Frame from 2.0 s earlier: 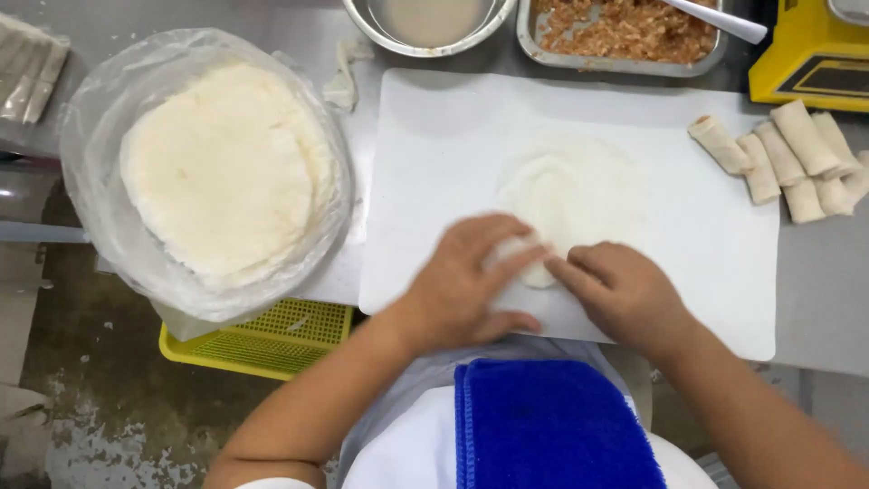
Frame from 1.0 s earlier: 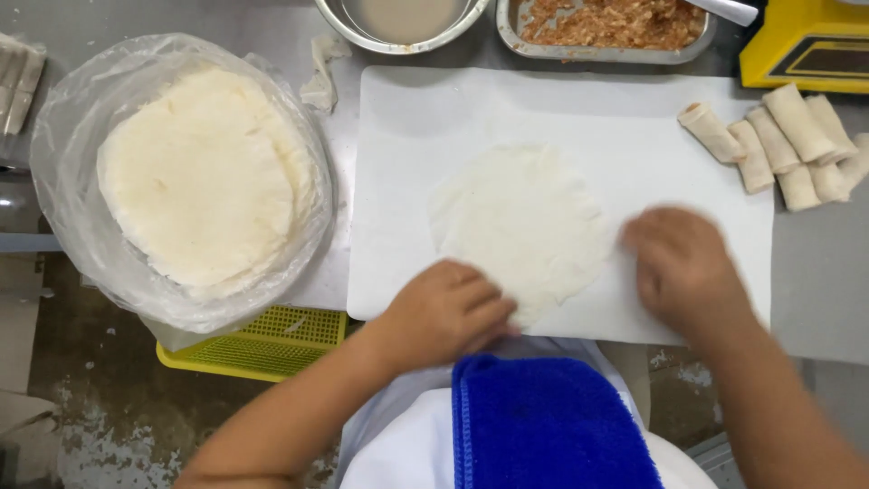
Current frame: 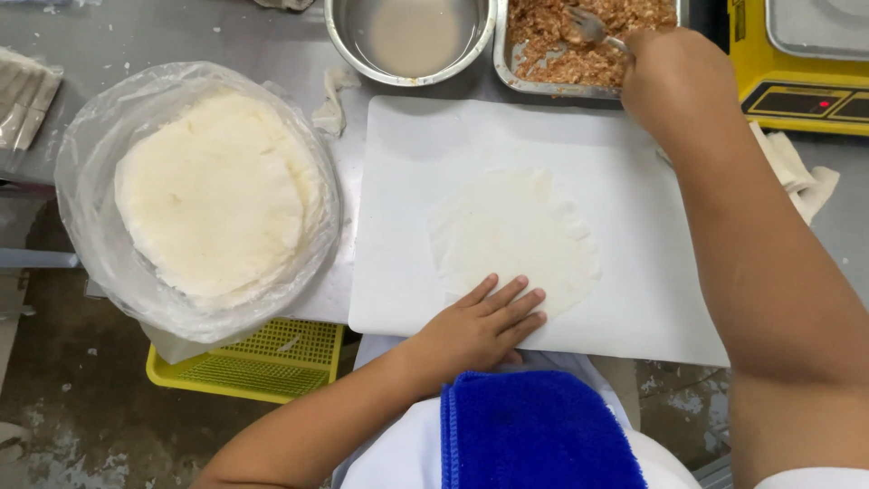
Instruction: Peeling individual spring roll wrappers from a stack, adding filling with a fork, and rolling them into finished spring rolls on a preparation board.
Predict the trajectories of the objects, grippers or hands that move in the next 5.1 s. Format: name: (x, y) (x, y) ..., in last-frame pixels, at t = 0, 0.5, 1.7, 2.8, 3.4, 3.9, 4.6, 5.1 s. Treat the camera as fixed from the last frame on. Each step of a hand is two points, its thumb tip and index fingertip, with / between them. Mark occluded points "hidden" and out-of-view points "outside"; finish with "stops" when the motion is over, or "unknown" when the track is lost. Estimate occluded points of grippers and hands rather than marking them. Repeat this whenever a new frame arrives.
thin spring roll wrapper: (516, 244) (516, 244) (516, 244) (506, 225) (516, 218) (524, 219) (502, 216) (506, 204)
metal fork: (608, 38) (596, 73) (607, 193) (629, 60) stops
left hand: (520, 355)/(541, 313) (481, 345)/(502, 336) (485, 308)/(494, 299) (465, 254)/(462, 249) (463, 270)/(470, 260) (492, 275)/(502, 268) (499, 254)/(496, 245) (497, 218)/(494, 213)
right hand: (641, 64)/(636, 63) (621, 77)/(616, 78) (678, 181)/(647, 172) (546, 235)/(550, 231) (511, 268)/(490, 244) (558, 267)/(540, 249) (517, 255)/(520, 244) (519, 201)/(526, 188)

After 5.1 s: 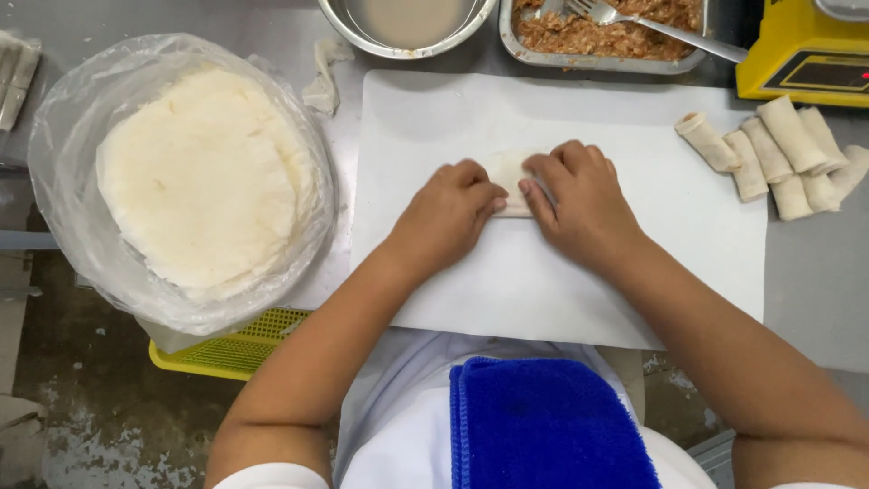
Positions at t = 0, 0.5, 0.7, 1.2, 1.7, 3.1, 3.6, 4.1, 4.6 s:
thin spring roll wrapper: (511, 187) (511, 199) (504, 236) (504, 239) (511, 254) (496, 248) (499, 246) (509, 235) (508, 237)
left hand: (501, 202)/(497, 195) (499, 223)/(501, 209) (476, 253)/(500, 240) (481, 264)/(499, 250) (481, 274)/(500, 252) (475, 263)/(500, 257) (490, 270)/(502, 259) (496, 248)/(502, 240) (492, 247)/(495, 231)
right hand: (524, 183)/(532, 168) (539, 126)/(506, 104) (509, 121)/(469, 73) (616, 212)/(513, 210) (531, 243)/(466, 210) (558, 231)/(486, 211) (602, 232)/(523, 201) (523, 245)/(520, 237) (521, 248)/(527, 231)

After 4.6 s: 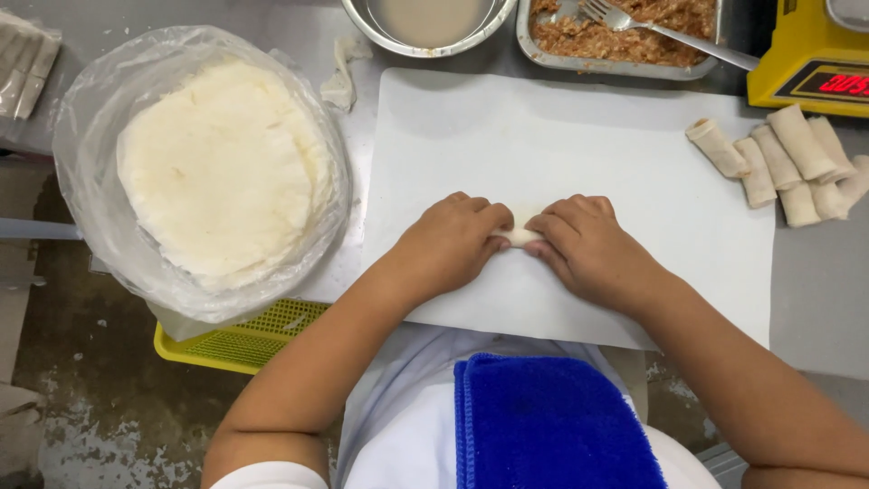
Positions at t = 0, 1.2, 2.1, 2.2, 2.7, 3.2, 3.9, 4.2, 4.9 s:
thin spring roll wrapper: (517, 234) (535, 208) (565, 266) (579, 245) (690, 148) stops
thin spring roll wrapper: hidden hidden hidden hidden hidden (390, 163) (501, 208) (503, 208) (514, 209)
stuck-together spring roll wrappers: hidden hidden hidden hidden hidden (390, 163) (501, 208) (503, 208) (514, 209)
left hand: (501, 244)/(503, 228) (520, 218)/(524, 200) (561, 282)/(566, 250) (558, 275)/(562, 225) (290, 229)/(261, 215) (278, 193)/(310, 198) (445, 264)/(425, 203) (448, 280)/(421, 202) (452, 271)/(440, 195)
right hand: (528, 246)/(534, 230) (550, 230)/(546, 203) (589, 277)/(573, 253) (609, 252)/(600, 228) (634, 217)/(619, 192) (562, 269)/(590, 213) (469, 287)/(465, 233) (463, 286)/(460, 251) (459, 283)/(464, 246)

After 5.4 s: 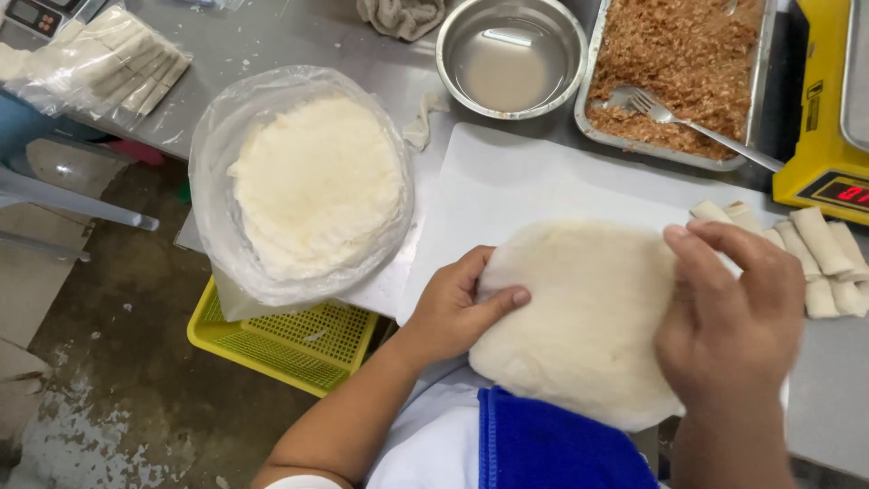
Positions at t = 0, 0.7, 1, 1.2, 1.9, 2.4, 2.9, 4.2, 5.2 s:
thin spring roll wrapper: (584, 319) (550, 274) (536, 260) (533, 262) (565, 237) (535, 314) (595, 268) (568, 275) (583, 273)
stuck-together spring roll wrappers: (584, 319) (550, 274) (536, 260) (533, 262) (565, 237) (536, 315) (595, 268) (565, 287) (557, 296)
left hand: (523, 294)/(521, 266) (500, 316)/(476, 249) (486, 277)/(472, 246) (488, 292)/(471, 243) (505, 258)/(497, 222) (494, 292)/(540, 289) (526, 282)/(528, 255) (502, 301)/(523, 248) (517, 281)/(516, 266)
right hand: (700, 251)/(672, 232) (513, 314)/(526, 265) (499, 332)/(505, 280) (513, 318)/(524, 275) (505, 298)/(520, 254) (558, 334)/(594, 232) (620, 286)/(672, 253) (625, 257)/(617, 247) (633, 257)/(635, 234)

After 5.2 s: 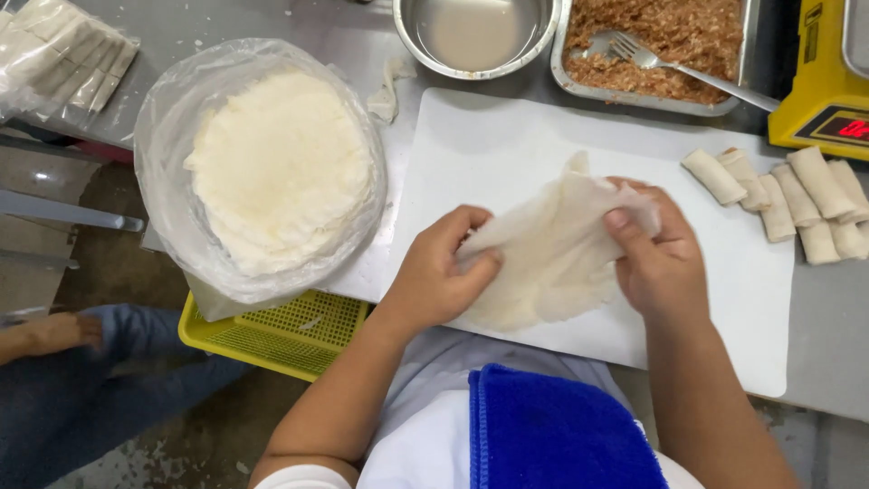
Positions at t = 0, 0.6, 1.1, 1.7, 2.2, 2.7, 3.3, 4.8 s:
thin spring roll wrapper: (563, 238) (576, 237) (572, 244) (571, 239) (661, 248) (587, 235) (572, 245) (557, 251)
stuck-together spring roll wrappers: (536, 265) (517, 265) (511, 278) (529, 279) (358, 164) (295, 158) stops
left hand: (493, 253)/(491, 237) (507, 219)/(511, 171) (503, 210)/(498, 211) (504, 237)/(504, 237) (284, 168)/(271, 167) (505, 202)/(513, 154) (570, 256)/(577, 218) (628, 338)/(639, 268)
right hand: (616, 215)/(617, 190) (619, 201)/(615, 198) (612, 211)/(609, 205) (573, 220)/(558, 201) (712, 219)/(697, 205) (658, 213)/(641, 203) (605, 272)/(596, 234) (721, 85)/(749, 69)

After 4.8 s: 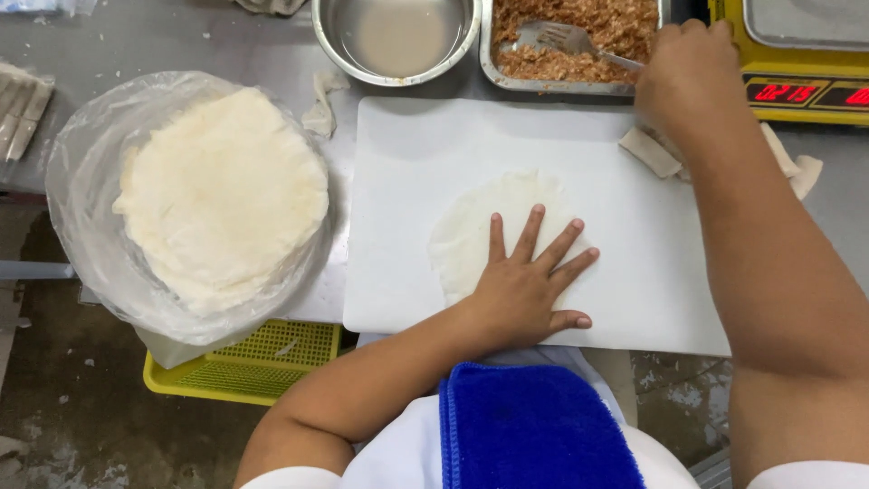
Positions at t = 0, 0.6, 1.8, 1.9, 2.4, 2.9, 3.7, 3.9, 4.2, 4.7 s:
metal fork: (608, 57) (658, 55) (571, 288) (554, 302) (605, 202) (667, 85) stops
thin spring roll wrapper: (505, 244) (505, 244) (505, 244) (505, 244) (505, 244) (502, 229) (511, 228) (507, 226) (518, 224) (532, 220)
left hand: (591, 322)/(593, 251) (504, 360)/(545, 296) (468, 316)/(488, 315) (468, 308)/(492, 308) (479, 330)/(484, 323) (497, 301)/(496, 273) (474, 259)/(468, 246) (475, 261)/(453, 241) (473, 266)/(452, 252) (516, 276)/(521, 271)
right hand: (645, 65)/(669, 46) (699, 60)/(677, 43) (630, 301)/(602, 280) (596, 312)/(574, 299) (653, 234)/(637, 220) (503, 284)/(507, 267) (556, 252)/(549, 247) (533, 259)/(532, 259) (508, 283)/(486, 258) (565, 285)/(544, 263)

